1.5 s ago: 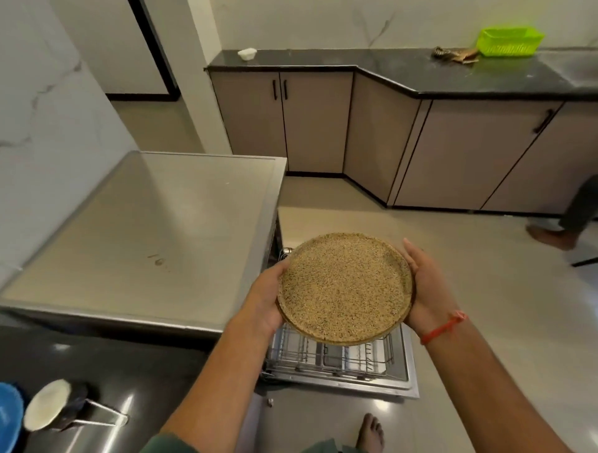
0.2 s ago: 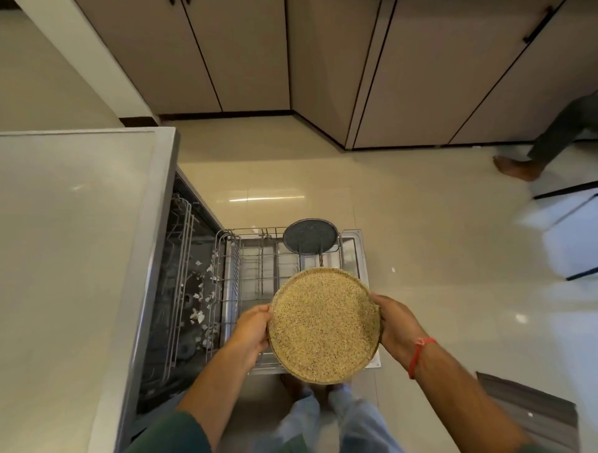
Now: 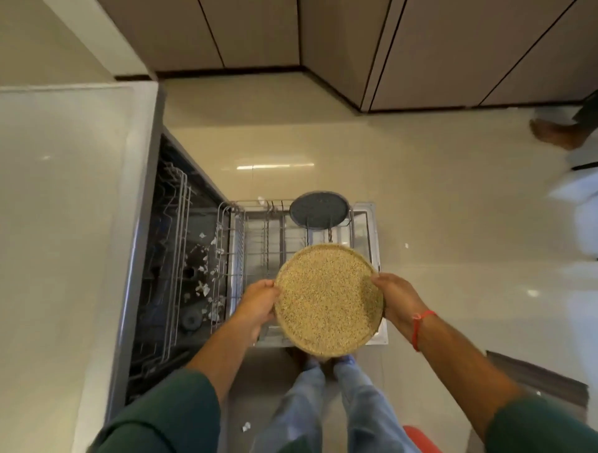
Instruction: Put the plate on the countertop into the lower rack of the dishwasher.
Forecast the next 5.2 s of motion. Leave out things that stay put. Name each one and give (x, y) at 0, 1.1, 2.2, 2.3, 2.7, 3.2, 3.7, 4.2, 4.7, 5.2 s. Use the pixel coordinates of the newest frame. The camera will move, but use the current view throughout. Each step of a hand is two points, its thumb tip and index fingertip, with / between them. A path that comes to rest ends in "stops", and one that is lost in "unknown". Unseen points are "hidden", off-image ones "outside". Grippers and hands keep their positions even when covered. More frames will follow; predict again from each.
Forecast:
tan speckled plate: (329, 301) (319, 216) (321, 228) (322, 229) (319, 228) (319, 228) (319, 228) hidden hidden hidden
left hand: (280, 292)/(287, 291) (295, 215)/(296, 215) (301, 225)/(301, 226) (300, 224)/(301, 225) (300, 229)/(292, 222) (304, 263)/(296, 252) (266, 319)/(255, 285) outside unknown
right hand: (372, 279)/(364, 281) (347, 213)/(347, 212) (345, 223)/(345, 221) (343, 224)/(344, 221) (337, 230)/(350, 213) (325, 252)/(340, 234) (349, 256)/(356, 221) outside unknown

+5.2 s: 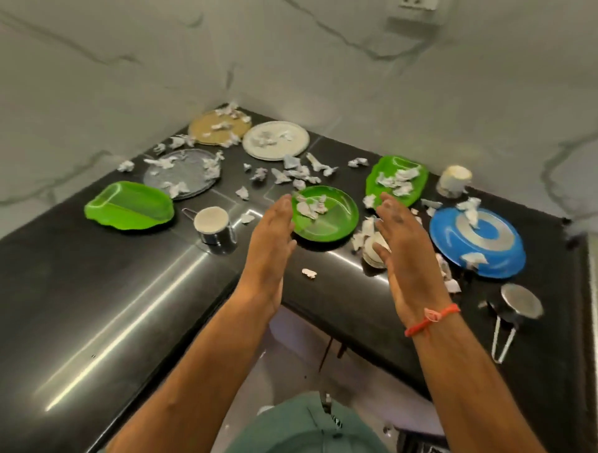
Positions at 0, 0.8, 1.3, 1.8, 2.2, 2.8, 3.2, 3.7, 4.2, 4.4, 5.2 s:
dark grey speckled plate: (182, 174) (182, 174) (181, 168) (182, 157) (217, 134) (270, 113) (356, 167) (518, 242) outside outside hidden
left hand: (288, 201)/(290, 193) (175, 173)/(178, 172) (195, 187)/(191, 181) (208, 163)/(201, 167) (204, 132)/(205, 132) (207, 103)/(206, 96) (313, 93)/(318, 108) (491, 155)/(499, 172) outside outside unknown
right hand: (383, 205)/(382, 190) (215, 146)/(217, 152) (202, 142)/(205, 151) (208, 144)/(208, 158) (224, 133)/(218, 136) (291, 102)/(285, 94) (406, 141)/(392, 140) outside outside outside unknown

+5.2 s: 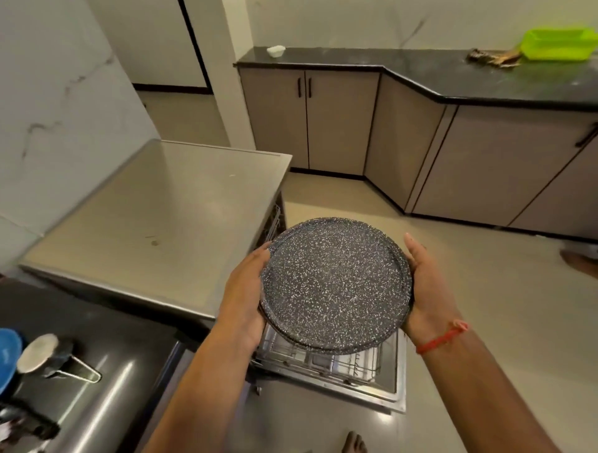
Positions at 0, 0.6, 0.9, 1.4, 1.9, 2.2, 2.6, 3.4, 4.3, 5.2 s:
dark grey speckled plate: (336, 285) (367, 289) (370, 310) (353, 333) (359, 292) (357, 296) (354, 304) (355, 304) (351, 301) (351, 301)
left hand: (271, 253)/(285, 245) (328, 237)/(332, 234) (336, 257)/(340, 252) (327, 297)/(332, 297) (338, 269)/(338, 269) (336, 274)/(337, 273) (336, 279)/(336, 278) (345, 286)/(338, 281) (345, 263)/(340, 263) (103, 346)/(112, 326)
right hand: (404, 236)/(377, 248) (424, 243)/(411, 248) (409, 277)/(406, 273) (388, 311)/(382, 310) (386, 280)/(383, 278) (382, 283)/(380, 282) (379, 289)/(378, 288) (371, 289)/(376, 289) (388, 256)/(379, 258) (212, 233)/(192, 240)

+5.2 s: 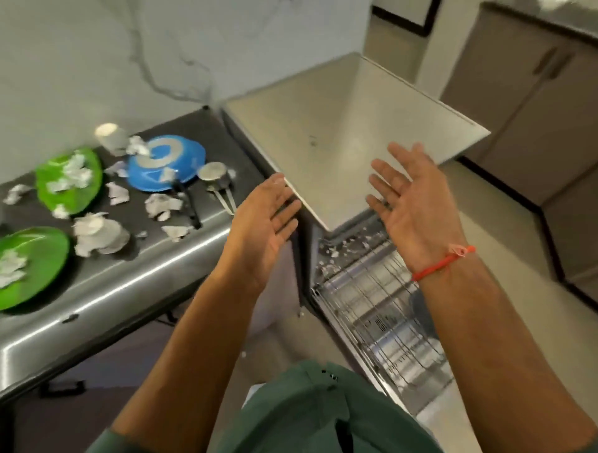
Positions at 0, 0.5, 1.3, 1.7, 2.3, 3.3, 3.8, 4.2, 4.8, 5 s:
off-white plate: hidden outside outside outside outside outside outside outside outside (36, 213)
left hand: (278, 184)/(284, 176) (49, 205)/(61, 193) outside outside outside outside outside outside outside outside
right hand: (413, 146)/(384, 145) (135, 126)/(119, 137) outside outside outside outside outside outside outside outside

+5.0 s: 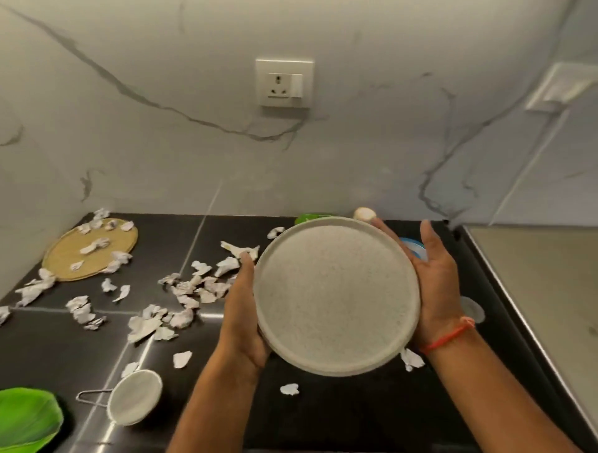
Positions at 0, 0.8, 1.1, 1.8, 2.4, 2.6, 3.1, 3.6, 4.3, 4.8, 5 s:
off-white plate: (336, 296) outside outside hidden outside outside outside outside outside outside outside
left hand: (247, 256)/(296, 263) outside outside outside outside outside outside outside outside outside outside
right hand: (423, 225)/(374, 227) outside outside unknown

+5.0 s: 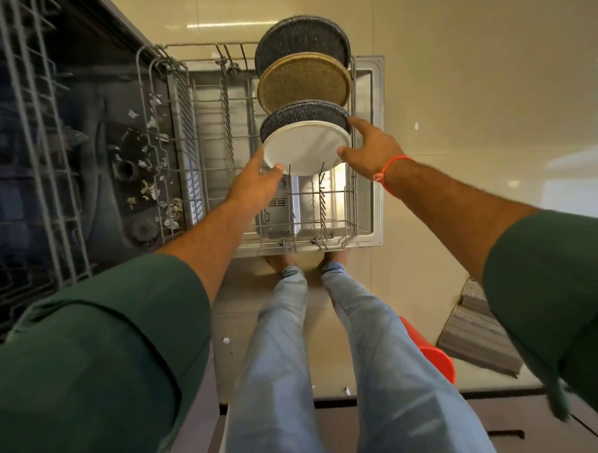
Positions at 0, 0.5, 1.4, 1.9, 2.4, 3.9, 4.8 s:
left hand: (281, 163)/(266, 146) (258, 204)/(230, 185) unknown
right hand: (341, 148)/(348, 118) (343, 195)/(371, 156) unknown

